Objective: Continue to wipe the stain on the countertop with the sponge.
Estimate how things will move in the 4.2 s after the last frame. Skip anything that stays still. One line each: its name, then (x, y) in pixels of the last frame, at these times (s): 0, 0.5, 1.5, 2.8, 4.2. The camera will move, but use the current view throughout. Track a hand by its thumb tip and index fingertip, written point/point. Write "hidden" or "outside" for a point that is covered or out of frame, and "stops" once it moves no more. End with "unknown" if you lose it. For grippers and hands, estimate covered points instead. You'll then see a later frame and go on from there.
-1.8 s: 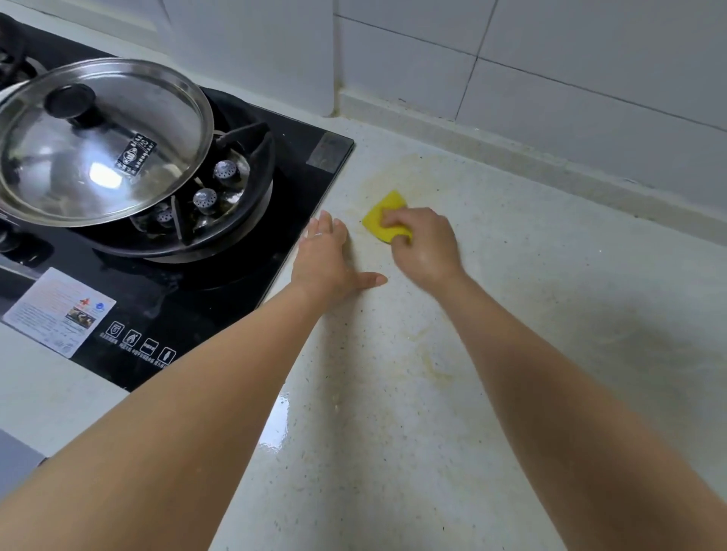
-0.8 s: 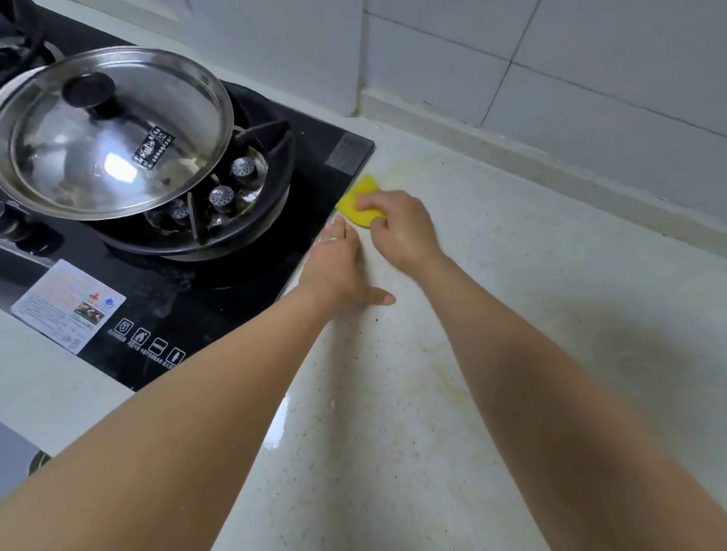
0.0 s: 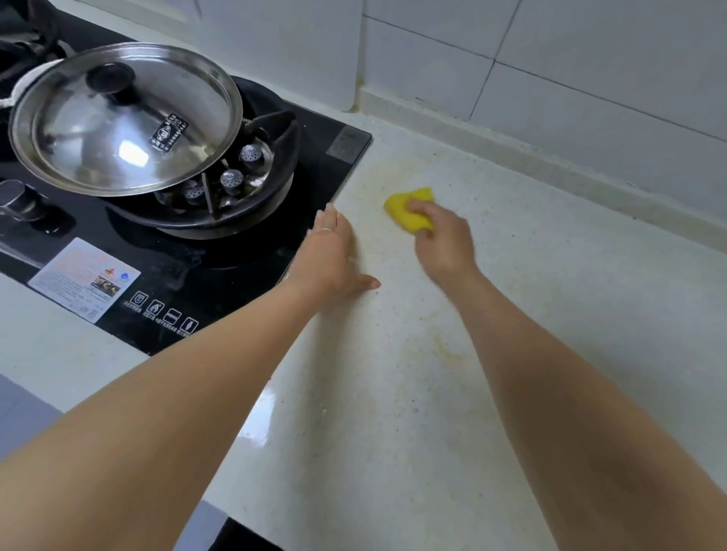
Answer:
yellow sponge: (408, 209) (345, 277) (355, 208) (366, 225) (301, 353)
left hand: (378, 282)/(335, 207) (337, 311)/(291, 229) (345, 299)/(294, 222) (322, 296)/(269, 215) (283, 290)/(272, 249)
right hand: (427, 235)/(409, 209) (366, 306)/(344, 277) (375, 228)/(354, 206) (383, 248)/(364, 223) (303, 384)/(301, 357)

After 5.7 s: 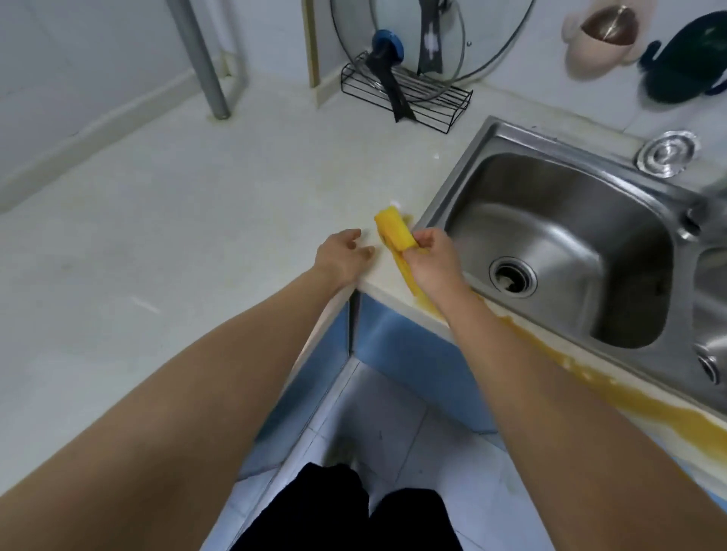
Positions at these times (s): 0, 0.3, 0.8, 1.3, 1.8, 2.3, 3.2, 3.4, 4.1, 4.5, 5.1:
yellow sponge: (396, 233) (394, 201) (385, 206) (378, 216) (380, 239) (401, 267) (407, 273) (394, 258) (391, 255) (398, 257) (483, 307)
left hand: (375, 247)/(358, 233) (367, 217)/(357, 204) (352, 221)/(350, 207) (352, 221)/(350, 203) (369, 239)/(362, 224) (373, 245)/(363, 218) (378, 246)/(364, 219) (377, 246)/(365, 218) (379, 246)/(365, 217) (379, 246)/(365, 218) (424, 267)/(394, 236)
right hand: (405, 246)/(408, 236) (394, 199)/(401, 187) (396, 207)/(390, 202) (388, 223)/(389, 214) (384, 255)/(388, 252) (407, 273)/(416, 269) (415, 260)/(422, 259) (399, 263)/(407, 255) (392, 260)/(402, 251) (396, 265)/(406, 260) (492, 301)/(498, 303)

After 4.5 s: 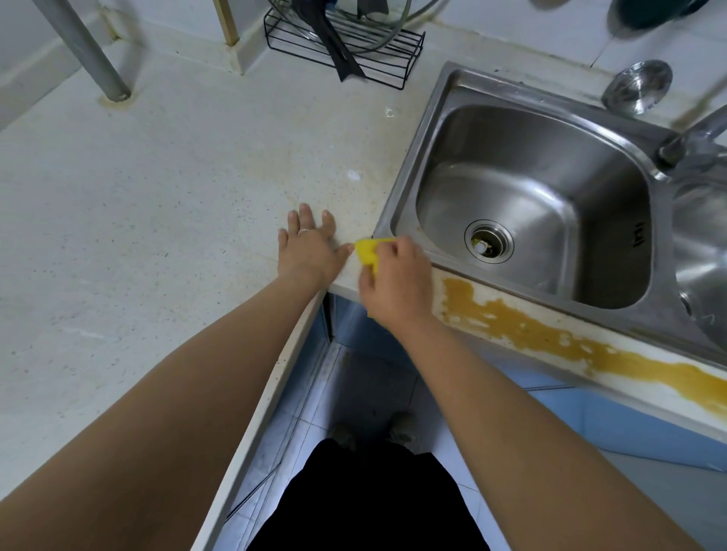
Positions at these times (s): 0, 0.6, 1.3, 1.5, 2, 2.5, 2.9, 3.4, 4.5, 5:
yellow sponge: (370, 252) (472, 294) (445, 285) (482, 293) (446, 284) (486, 303) (524, 315) (576, 329) (577, 330) (584, 328)
left hand: (346, 240)/(324, 207) (401, 258)/(361, 225) (426, 279)/(369, 237) (426, 280)/(372, 236) (423, 280)/(372, 237) (423, 281)/(373, 237) (488, 299)/(443, 264) (501, 310)/(454, 267) (506, 310)/(461, 267) (506, 311)/(461, 266)
right hand: (370, 263)/(380, 253) (482, 287)/(487, 287) (449, 307)/(448, 286) (493, 300)/(497, 289) (445, 303)/(449, 283) (496, 305)/(504, 299) (536, 320)/(542, 309) (597, 333)/(599, 326) (595, 359)/(588, 331) (601, 342)/(596, 328)

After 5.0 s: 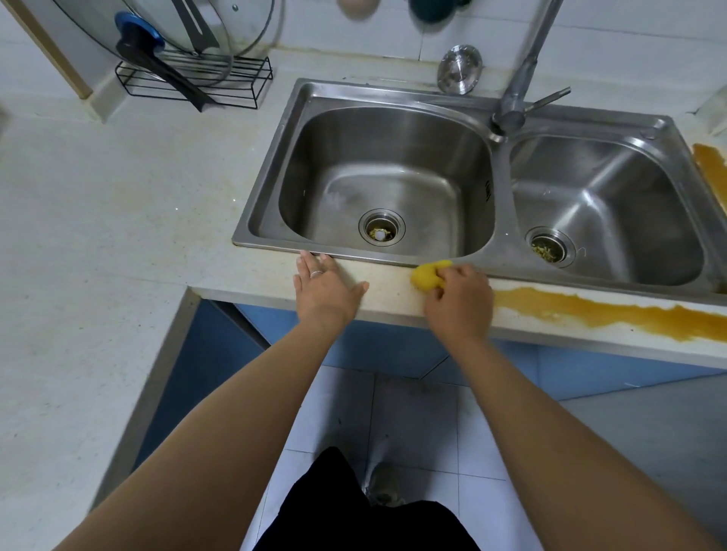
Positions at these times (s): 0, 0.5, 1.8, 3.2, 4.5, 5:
yellow sponge: (429, 276) (405, 273) (537, 291) (559, 296) (582, 290) (613, 302)
left hand: (362, 277)/(318, 248) (363, 278)/(319, 249) (468, 284)/(406, 264) (469, 284)/(406, 264) (484, 289)/(420, 267) (582, 300)/(510, 278)
right hand: (441, 284)/(442, 274) (410, 294)/(407, 282) (548, 291)/(553, 283) (573, 296)/(578, 293) (592, 306)/(598, 298) (630, 326)/(617, 320)

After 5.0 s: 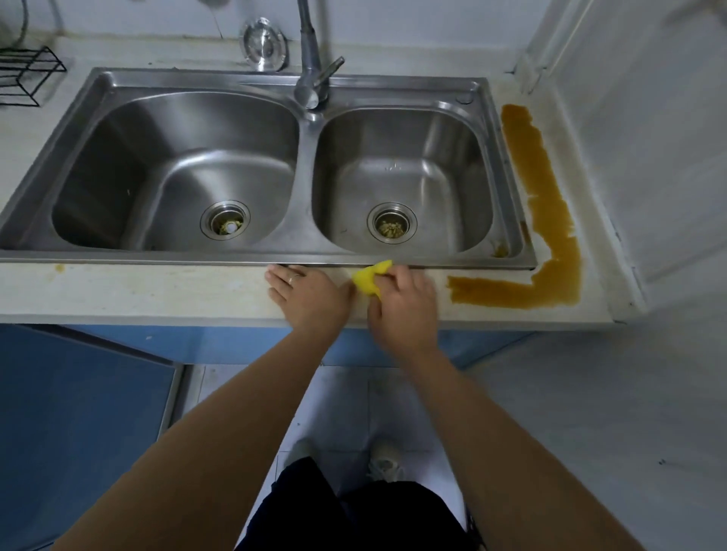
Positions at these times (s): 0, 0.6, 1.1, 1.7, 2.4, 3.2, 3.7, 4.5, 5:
yellow sponge: (370, 278) (433, 273) (378, 284) (456, 272) (512, 272) (523, 270) (473, 278) (481, 275) (532, 273)
left hand: (351, 279)/(282, 264) (351, 278)/(282, 263) (351, 279)/(282, 263) (359, 279)/(287, 265) (421, 283)/(344, 265) (422, 282)/(344, 264) (423, 283)/(343, 265) (436, 275)/(372, 238) (489, 256)/(481, 271)
right hand: (379, 302)/(382, 296) (441, 289)/(441, 293) (394, 313)/(393, 299) (464, 285)/(470, 286) (524, 284)/(524, 286) (514, 291)/(517, 287) (489, 298)/(484, 288) (498, 288)/(488, 283) (545, 275)/(531, 272)

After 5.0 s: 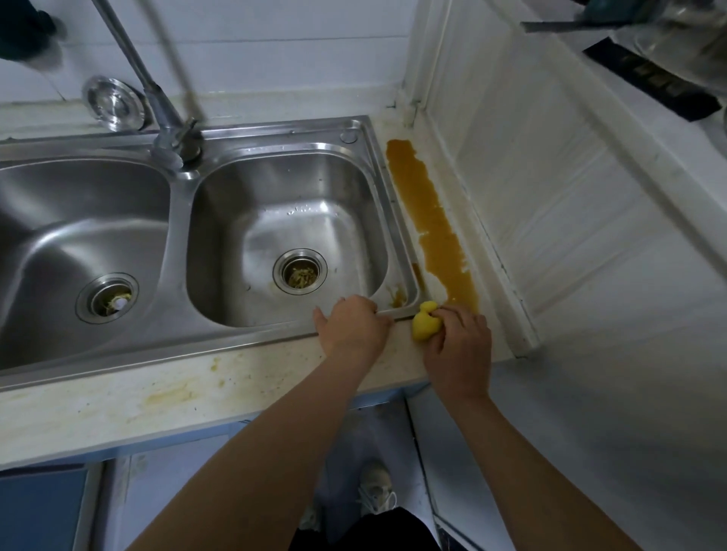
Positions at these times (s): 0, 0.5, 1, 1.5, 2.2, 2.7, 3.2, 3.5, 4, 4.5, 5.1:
yellow sponge: (427, 323) (464, 287) (407, 335) (459, 310) (423, 285) (430, 248) (424, 256) (422, 246) (406, 192) (403, 182) (413, 204)
left hand: (383, 309)/(374, 329) (409, 300)/(398, 309) (408, 302)/(398, 304) (391, 312)/(384, 303) (401, 282)/(398, 288) (396, 269)/(385, 275) (402, 255)/(385, 272) (410, 224)/(390, 240) (391, 183)/(368, 182) (394, 177)/(375, 180) (392, 178)/(375, 179)
right hand: (437, 325)/(428, 320) (480, 308)/(474, 308) (420, 351)/(417, 343) (468, 331)/(466, 320) (433, 293)/(424, 278) (437, 265)/(439, 252) (428, 271)/(429, 252) (426, 263)/(429, 233) (415, 194)/(411, 180) (413, 182)/(407, 189) (424, 212)/(416, 208)

